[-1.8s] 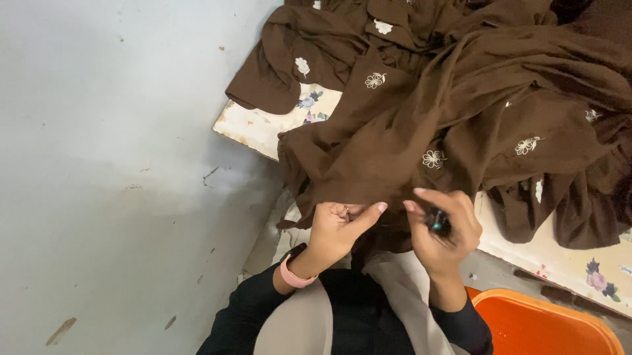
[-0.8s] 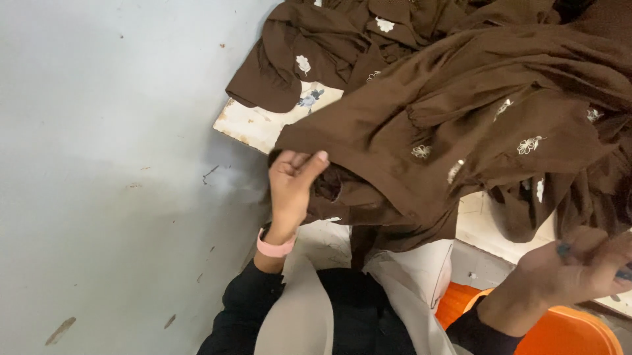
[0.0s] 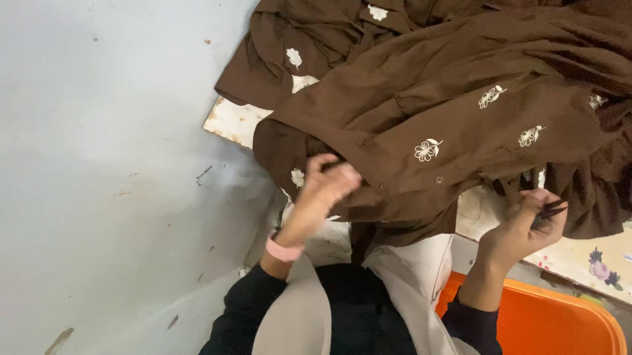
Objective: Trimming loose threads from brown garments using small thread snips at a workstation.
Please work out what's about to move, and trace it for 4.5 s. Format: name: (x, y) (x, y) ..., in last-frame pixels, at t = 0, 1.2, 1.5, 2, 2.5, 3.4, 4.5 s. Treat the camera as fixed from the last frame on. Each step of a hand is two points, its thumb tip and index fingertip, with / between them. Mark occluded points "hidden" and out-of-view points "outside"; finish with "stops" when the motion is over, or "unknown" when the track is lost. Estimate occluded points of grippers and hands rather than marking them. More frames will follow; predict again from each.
black and teal thread snips: (546, 212) (439, 203) (455, 201) (403, 192) (400, 192) (416, 207) (422, 204)
left hand: (350, 181)/(336, 158) (386, 191)/(386, 189) (370, 177)/(386, 185) (376, 191)/(384, 183) (374, 189)/(383, 191) (378, 192)/(379, 164) (377, 193)/(376, 165)
right hand: (544, 191)/(528, 202) (395, 188)/(401, 190) (422, 190)/(446, 169) (400, 192)/(409, 183) (409, 191)/(412, 182) (411, 208)/(418, 194) (411, 200)/(414, 196)

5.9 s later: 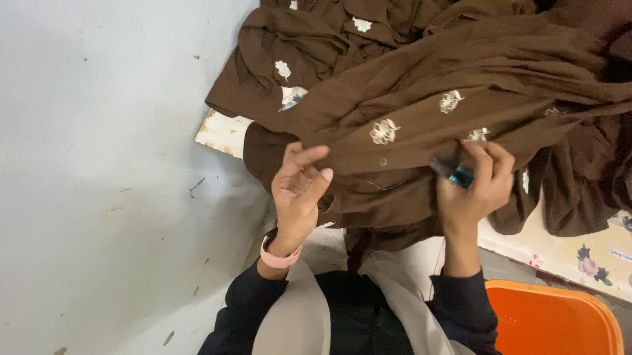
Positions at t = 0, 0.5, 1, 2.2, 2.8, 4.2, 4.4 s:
black and teal thread snips: (453, 174) (414, 188) (395, 180) (383, 203) (400, 202) (361, 201) (357, 200)
brown shirt with white embroidered flowers: (430, 113) (430, 114) (423, 111) (428, 118) (428, 118) (418, 130) (419, 130)
left hand: (328, 172)/(323, 150) (332, 159)/(285, 124) (321, 165)/(266, 124) (355, 193)/(349, 175) (368, 200)/(344, 164) (335, 191)/(334, 176) (335, 192)/(334, 176)
right hand: (449, 152)/(465, 146) (397, 193)/(412, 177) (371, 177)/(396, 165) (379, 205)/(385, 198) (387, 197)/(401, 186) (362, 207)/(366, 195) (358, 204)/(362, 194)

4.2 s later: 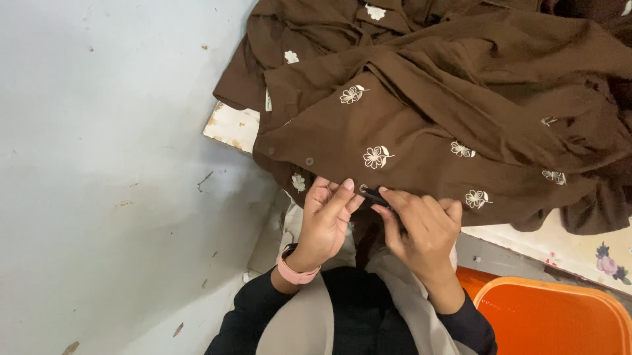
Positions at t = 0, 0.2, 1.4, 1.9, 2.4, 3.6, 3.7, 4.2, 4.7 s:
black and teal thread snips: (376, 198) (372, 197) (423, 190) (410, 195) (441, 188) (418, 192) (441, 200) (457, 199) (437, 198)
brown shirt with white embroidered flowers: (434, 123) (435, 124) (439, 122) (440, 125) (443, 122) (448, 124) (447, 124) (446, 123) (450, 124)
left hand: (346, 187)/(345, 171) (346, 187)/(345, 171) (364, 179)/(363, 171) (367, 178)/(363, 166) (321, 125)/(319, 119) (393, 176)/(389, 176) (385, 168)/(380, 166) (409, 172)/(401, 171) (411, 178)/(409, 177)
right hand: (377, 204)/(381, 192) (373, 202)/(377, 191) (409, 191)/(421, 181) (402, 197)/(407, 191) (431, 186)/(441, 176) (416, 192)/(422, 189) (421, 192)/(440, 184) (424, 186)/(434, 185) (438, 200)/(446, 193)

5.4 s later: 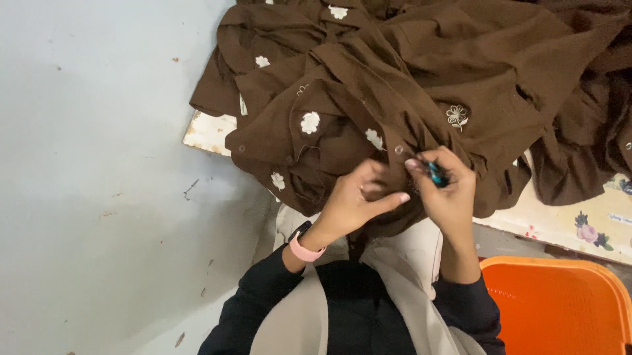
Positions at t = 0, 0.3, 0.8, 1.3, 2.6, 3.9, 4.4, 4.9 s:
black and teal thread snips: (433, 173) (455, 195) (451, 219) (437, 196) (470, 230) (459, 219) (425, 206) (417, 207)
left hand: (407, 199)/(392, 172) (397, 183)/(386, 179) (417, 213)/(412, 160) (408, 182)/(400, 180) (393, 167)/(389, 170) (391, 162)/(386, 163) (373, 156)/(372, 159) (380, 162)/(376, 164)
right hand: (405, 162)/(412, 163) (427, 185)/(450, 166) (422, 209)/(427, 207) (417, 197)/(434, 186) (439, 209)/(439, 209) (446, 223)/(445, 208) (409, 202)/(423, 195) (402, 203)/(412, 198)

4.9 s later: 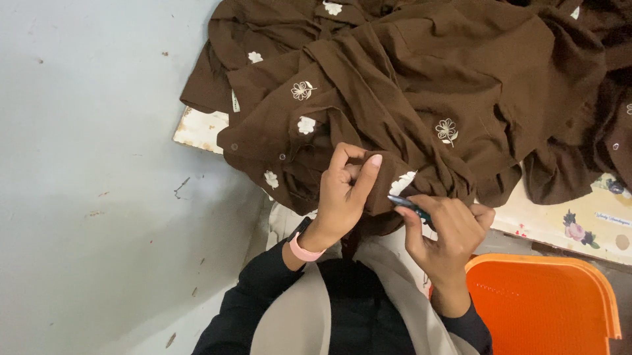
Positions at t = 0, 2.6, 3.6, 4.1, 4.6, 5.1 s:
black and teal thread snips: (412, 207) hidden (455, 155) (488, 166) (468, 173) (462, 175)
brown shirt with white embroidered flowers: (405, 118) (431, 116) (442, 106) (448, 104) (443, 105) (443, 107)
left hand: (375, 162)/(371, 163) (339, 118)/(334, 97) (425, 141)/(415, 129) (440, 147)/(444, 155) (434, 151)/(439, 156) (431, 155)/(437, 156)

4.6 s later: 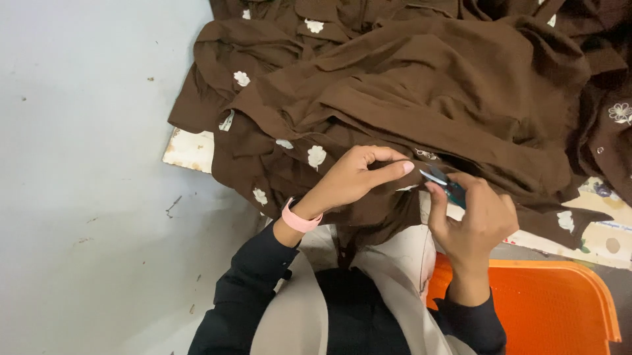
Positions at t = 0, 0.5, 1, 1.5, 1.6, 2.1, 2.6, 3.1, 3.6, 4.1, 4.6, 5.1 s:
black and teal thread snips: (445, 184) (440, 186) (451, 196) (480, 196) (497, 197) (479, 169) (440, 219) (407, 194) (453, 184) (409, 188) (397, 188) (401, 192)
brown shirt with white embroidered flowers: (415, 120) (414, 122) (415, 124) (409, 122) (410, 120) (404, 122) (406, 124) (410, 125) (410, 123) (401, 124) (402, 127) (406, 127)
left hand: (408, 166)/(415, 169) (404, 170)/(412, 170) (404, 185)/(410, 178) (382, 186)/(364, 166) (364, 174)/(337, 158) (356, 181)/(327, 171) (366, 194)/(350, 185) (373, 198)/(357, 186) (358, 188)/(360, 172) (354, 179)/(359, 167) (357, 188)/(363, 171) (349, 175)/(360, 175)
right hand: (438, 177)/(452, 181) (434, 180)/(449, 182) (421, 187)/(440, 179) (455, 184)/(451, 188) (474, 177)/(476, 191) (461, 160)/(476, 157) (403, 203)/(412, 197) (404, 193)/(411, 187) (424, 177)/(433, 177) (392, 186)/(411, 175) (385, 185)/(403, 177) (388, 191)/(404, 185)

